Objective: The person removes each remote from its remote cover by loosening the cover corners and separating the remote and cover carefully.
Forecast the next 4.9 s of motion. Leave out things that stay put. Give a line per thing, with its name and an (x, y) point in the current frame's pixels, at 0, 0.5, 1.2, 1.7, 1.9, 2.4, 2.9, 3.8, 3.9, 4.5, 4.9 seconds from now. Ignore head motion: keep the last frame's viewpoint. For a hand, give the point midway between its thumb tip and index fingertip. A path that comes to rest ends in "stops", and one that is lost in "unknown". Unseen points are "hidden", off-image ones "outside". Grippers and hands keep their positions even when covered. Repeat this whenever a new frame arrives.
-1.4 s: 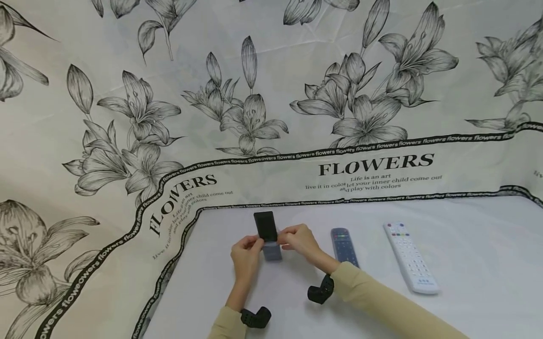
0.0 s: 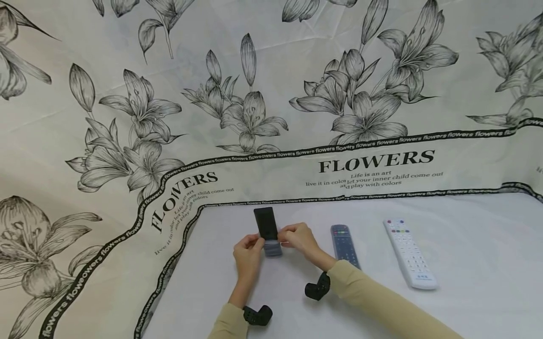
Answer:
right hand: (287, 235) (286, 236) (287, 238) (287, 239) (287, 238) (288, 240) (288, 242) stops

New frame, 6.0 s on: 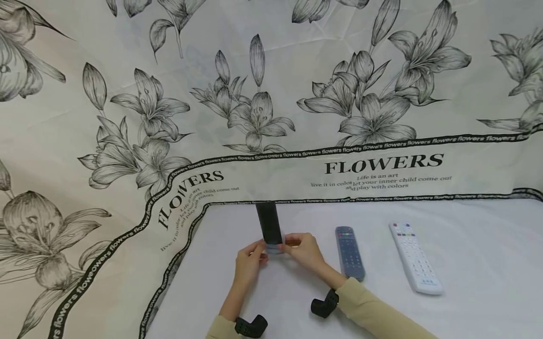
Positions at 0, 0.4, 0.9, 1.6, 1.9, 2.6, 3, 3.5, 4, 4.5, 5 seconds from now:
black remote control: (270, 224) (267, 256) (275, 263) (280, 266) (284, 270) (288, 271) (288, 276) (284, 276) (284, 273) (287, 276) (278, 268)
translucent silicone remote cover: (274, 250) (274, 228) (278, 228) (286, 232) (286, 235) (288, 236) (289, 239) (289, 240) (289, 237) (288, 239) (276, 233)
left hand: (273, 241) (271, 232) (284, 244) (289, 245) (292, 249) (294, 252) (293, 255) (292, 254) (292, 252) (292, 255) (281, 248)
right hand: (288, 242) (289, 231) (294, 229) (300, 220) (301, 220) (299, 220) (299, 217) (290, 221) (292, 218) stops

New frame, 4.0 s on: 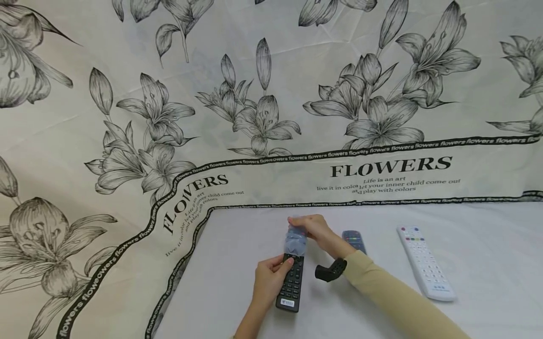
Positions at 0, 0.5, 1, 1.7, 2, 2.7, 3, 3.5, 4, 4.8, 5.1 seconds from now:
black remote control: (291, 278) (294, 281) (285, 273) (294, 272) (296, 270) (302, 265) (301, 267) (301, 270) (300, 277) (290, 274) (290, 277)
translucent silicone remote cover: (295, 241) (294, 243) (282, 237) (290, 235) (291, 233) (295, 227) (295, 229) (296, 231) (296, 237) stops
left hand: (299, 257) (299, 260) (288, 253) (299, 256) (301, 254) (307, 250) (306, 252) (307, 256) (307, 263) (297, 255) (299, 255)
right hand: (298, 222) (299, 219) (301, 222) (304, 225) (306, 222) (311, 214) (309, 216) (308, 215) (305, 216) (297, 221) (298, 222)

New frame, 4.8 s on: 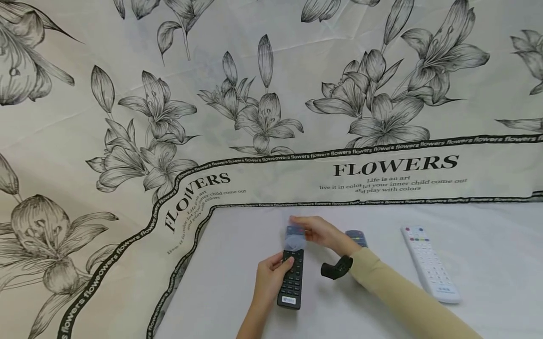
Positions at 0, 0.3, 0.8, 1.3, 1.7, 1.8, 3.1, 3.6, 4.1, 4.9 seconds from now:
black remote control: (292, 274) (291, 276) (295, 275) (299, 278) (297, 278) (296, 277) (284, 273) (275, 264) (273, 261) (270, 262)
translucent silicone remote cover: (294, 235) (297, 237) (300, 235) (301, 231) (305, 219) (302, 217) (306, 219) (305, 244) (302, 257) (296, 266)
left hand: (299, 254) (301, 255) (304, 256) (307, 257) (304, 258) (301, 257) (289, 262) (281, 255) (280, 254) (273, 255)
right hand: (299, 220) (301, 222) (302, 219) (307, 209) (312, 203) (308, 209) (314, 214) (313, 231) (311, 247) (312, 256)

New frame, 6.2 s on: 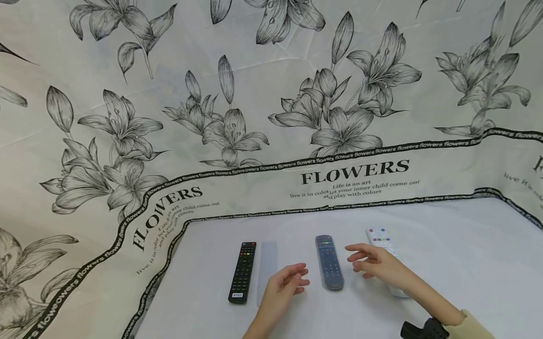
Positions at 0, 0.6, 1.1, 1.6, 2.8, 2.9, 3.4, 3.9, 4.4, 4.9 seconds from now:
dark remote in a bluish translucent cover: (329, 263) (329, 263) (330, 261) (330, 262) (323, 252) (322, 252) (322, 254) (325, 252) (322, 252) (323, 257)
left hand: (311, 268) (316, 240) (325, 243) (327, 250) (322, 250) stops
right hand: (356, 255) (348, 245) (345, 241) (344, 244) (337, 247) stops

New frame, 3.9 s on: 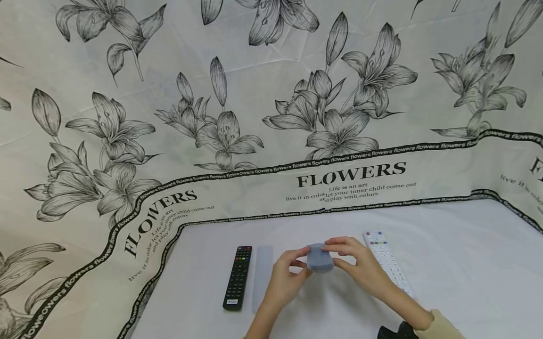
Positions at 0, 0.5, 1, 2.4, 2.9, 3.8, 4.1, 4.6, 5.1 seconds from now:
dark remote in a bluish translucent cover: (320, 258) (317, 257) (319, 262) (318, 274) stops
left hand: (320, 256) (321, 260) (319, 256) (317, 268) (317, 269) (313, 246) (315, 248) (317, 242) (318, 241)
right hand: (333, 253) (333, 254) (334, 254) (332, 267) (331, 268) (328, 247) (330, 247) (329, 244) (326, 240)

